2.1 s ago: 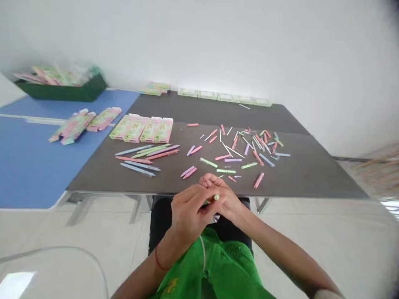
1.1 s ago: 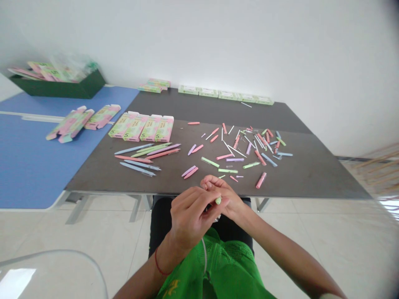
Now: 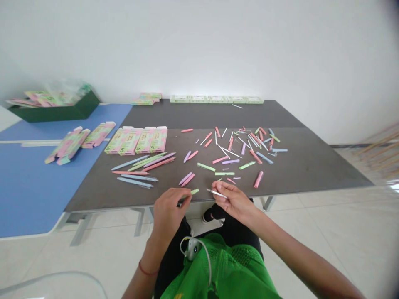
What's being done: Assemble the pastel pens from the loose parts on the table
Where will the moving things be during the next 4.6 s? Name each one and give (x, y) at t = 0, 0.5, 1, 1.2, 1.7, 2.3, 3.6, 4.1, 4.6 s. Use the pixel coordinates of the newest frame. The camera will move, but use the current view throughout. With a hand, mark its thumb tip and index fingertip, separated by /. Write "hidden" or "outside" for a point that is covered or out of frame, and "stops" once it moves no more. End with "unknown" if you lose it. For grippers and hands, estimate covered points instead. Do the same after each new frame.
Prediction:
green pen barrel: (190, 194) (190, 188) (190, 182) stops
white pen refill: (218, 194) (219, 192) (219, 195) (218, 210) (216, 212) (216, 213) (260, 194) (286, 191) (300, 195)
left hand: (190, 196)/(192, 197) (209, 194)/(208, 184) (210, 192)/(210, 190) (212, 188)/(211, 191) (212, 191)/(213, 195) (213, 194)/(215, 198) (205, 181)/(202, 186) (211, 173)/(211, 170) (233, 144)/(235, 147)
right hand: (216, 186)/(213, 188) (223, 191)/(222, 190) (221, 196)/(220, 193) (215, 205)/(211, 201) (214, 207)/(212, 205) (213, 209)/(212, 206) (255, 189)/(256, 188) (283, 185)/(280, 186) (298, 193)/(294, 195)

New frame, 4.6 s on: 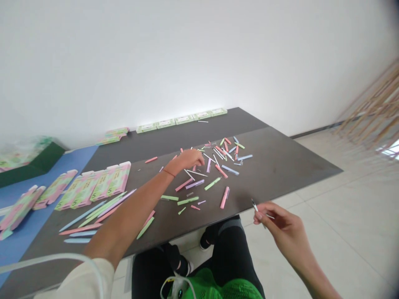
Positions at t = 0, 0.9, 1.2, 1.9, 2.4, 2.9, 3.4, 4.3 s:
white pen refill: (261, 213) (218, 222) (188, 247) (180, 253) (174, 258) (169, 259) (169, 260) (177, 245)
small metal spring: hidden (174, 212) (166, 246) (160, 251) (160, 257) (155, 258) (155, 257) (163, 245)
left hand: (200, 164)/(202, 166) (171, 215)/(176, 214) (160, 252)/(160, 250) (154, 254)/(154, 256) (161, 258)/(161, 259) (164, 262)/(161, 257) (159, 259)/(158, 260) (147, 233)/(147, 232)
right hand: (257, 212)/(256, 213) (220, 225)/(212, 225) (192, 247)/(178, 248) (182, 254)/(170, 257) (177, 258)/(164, 262) (172, 259)/(160, 265) (172, 260)/(162, 265) (180, 246)/(172, 251)

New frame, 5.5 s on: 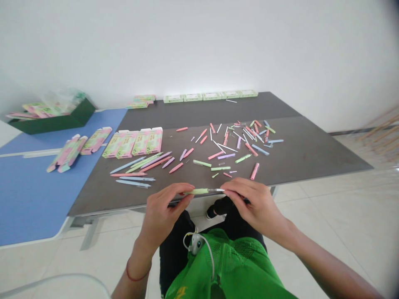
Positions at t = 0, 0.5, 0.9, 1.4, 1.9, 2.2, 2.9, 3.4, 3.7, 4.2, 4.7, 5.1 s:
green pen barrel: (195, 192) (203, 195) (209, 197) (206, 198) (220, 206) (222, 207) (220, 208) (200, 201) (208, 204) (211, 202) (197, 183) (195, 184)
white pen refill: (225, 191) (220, 195) hidden hidden hidden hidden hidden (222, 200) (222, 202) (221, 198) (220, 194) (217, 194)
small metal spring: (212, 190) hidden hidden hidden hidden hidden hidden hidden hidden hidden (220, 183) (217, 180)
left hand: (191, 195)/(193, 192) (199, 200)/(201, 197) (207, 200)/(207, 196) (207, 200)/(207, 196) (223, 208)/(224, 209) (224, 206)/(226, 209) (225, 209)/(225, 209) (204, 204)/(203, 200) (211, 207)/(213, 202) (213, 205)/(215, 201) (200, 184)/(201, 178) (215, 186)/(213, 183)
right hand: (229, 192)/(221, 193) (224, 196)/(218, 196) (215, 181)/(213, 189) (206, 182)/(208, 191) (205, 183)/(207, 192) (205, 184)/(206, 192) (206, 182)/(208, 191) (207, 182)/(207, 190) (206, 183)/(206, 192) (204, 186)/(205, 194) (201, 195)/(209, 199) (199, 202)/(215, 205)

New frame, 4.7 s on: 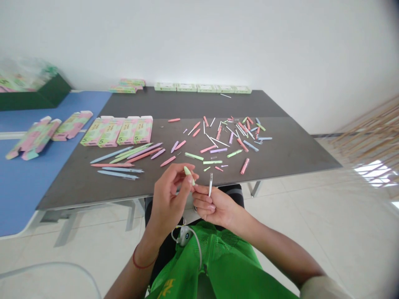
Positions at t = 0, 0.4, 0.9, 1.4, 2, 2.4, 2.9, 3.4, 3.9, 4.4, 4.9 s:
green pen barrel: (190, 175) (187, 176) (188, 177) (188, 180) (188, 180) (187, 181) (182, 175) (177, 172) (159, 175) (172, 173) (172, 170)
white pen refill: (211, 187) (208, 187) (207, 189) (207, 189) (207, 189) (206, 188) (204, 190) (235, 184) (237, 170) (220, 178) (219, 178)
small metal spring: (211, 176) (209, 174) (206, 175) (206, 176) (207, 175) (205, 175) (201, 173) (191, 170) (183, 168) stops
left hand: (193, 177)/(194, 170) (207, 179)/(205, 175) (207, 175)/(206, 183) (208, 178)/(207, 184) (208, 177)/(208, 180) (205, 176)/(208, 177) (199, 168)/(201, 170) (182, 171)/(181, 171) (170, 170)/(173, 165) (171, 177)/(173, 173) (195, 185)/(199, 185)
right hand: (192, 188)/(200, 192) (190, 195)/(205, 198) (190, 193)/(204, 197) (192, 197)/(206, 197) (191, 196)/(206, 195) (190, 194)/(203, 195) (191, 195)/(197, 195) (227, 176)/(227, 183) (239, 169)/(233, 180) (221, 177)/(216, 177) (219, 177)/(217, 178)

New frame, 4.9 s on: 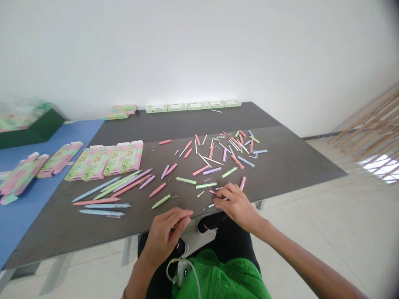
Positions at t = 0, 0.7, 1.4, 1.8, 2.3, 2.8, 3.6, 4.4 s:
white pen refill: (215, 204) (250, 190) (274, 185) (273, 187) (266, 199) (260, 201) (256, 205) (228, 202)
small metal spring: hidden hidden hidden (251, 183) (249, 195) (242, 199) (238, 202) (215, 201)
left hand: (187, 219)/(193, 217) (211, 152)/(211, 155) (224, 146)/(224, 149) (246, 187)/(247, 191) (247, 198)/(250, 201) (243, 203)/(243, 198) (237, 209)/(237, 198) (161, 202)/(161, 198)
right hand: (215, 203)/(214, 204) (255, 190)/(248, 193) (277, 186)/(272, 189) (281, 193)/(274, 188) (273, 203)/(266, 200) (267, 205)/(261, 205) (264, 208)/(256, 209) (233, 203)/(227, 206)

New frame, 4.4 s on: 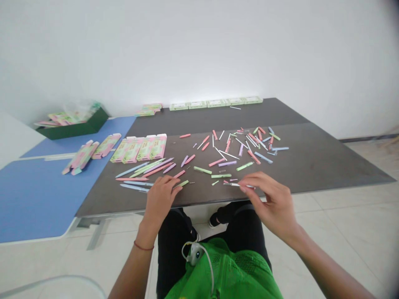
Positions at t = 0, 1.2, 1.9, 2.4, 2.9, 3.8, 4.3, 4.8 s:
green pen barrel: (181, 184) (200, 192) (205, 197) (203, 198) (219, 210) (217, 211) (218, 211) (220, 208)
white pen refill: (241, 185) (220, 192) hidden hidden hidden hidden hidden hidden
left hand: (180, 185)/(180, 183) (194, 197)/(200, 192) (208, 201)/(208, 198) (206, 201)/(206, 198) (221, 209)/(221, 215) (222, 211)/(222, 213) stops
right hand: (245, 187)/(240, 189) (227, 192)/(218, 194) (215, 188)/(210, 190) (212, 188)/(207, 186) (208, 186)/(202, 193) (208, 186)/(204, 190) (212, 184)/(206, 187) (212, 183)/(207, 185)

